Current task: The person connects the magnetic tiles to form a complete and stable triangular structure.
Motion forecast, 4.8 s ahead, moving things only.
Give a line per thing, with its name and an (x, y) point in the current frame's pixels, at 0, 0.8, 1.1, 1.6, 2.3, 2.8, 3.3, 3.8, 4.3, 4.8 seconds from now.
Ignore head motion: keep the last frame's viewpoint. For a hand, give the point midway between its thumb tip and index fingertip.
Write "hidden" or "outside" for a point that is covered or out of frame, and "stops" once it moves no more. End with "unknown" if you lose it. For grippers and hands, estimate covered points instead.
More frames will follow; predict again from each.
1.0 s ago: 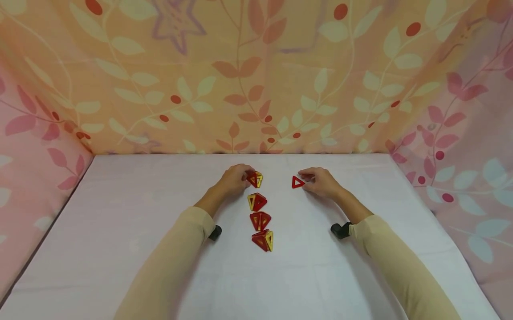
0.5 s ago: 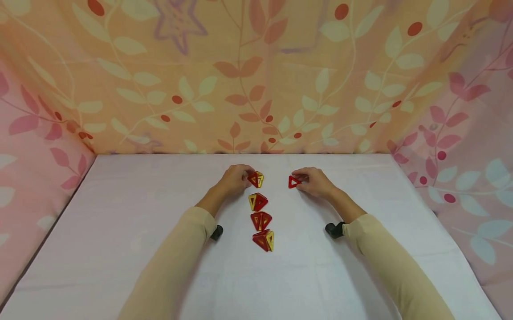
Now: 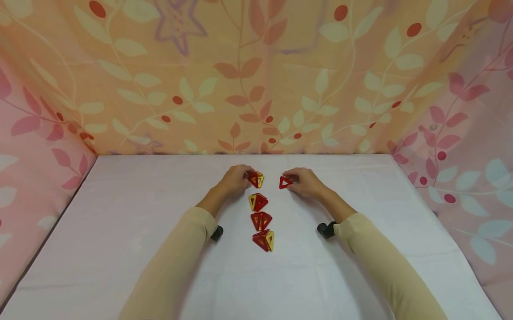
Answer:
red triangular magnetic tile: (285, 182) (274, 183) (271, 184) (267, 182) (266, 182) (265, 182) (265, 180) (263, 179) stops
right hand: (285, 181) (273, 182) (271, 182) (268, 182) (266, 182) (266, 179) (264, 175) (261, 173) stops

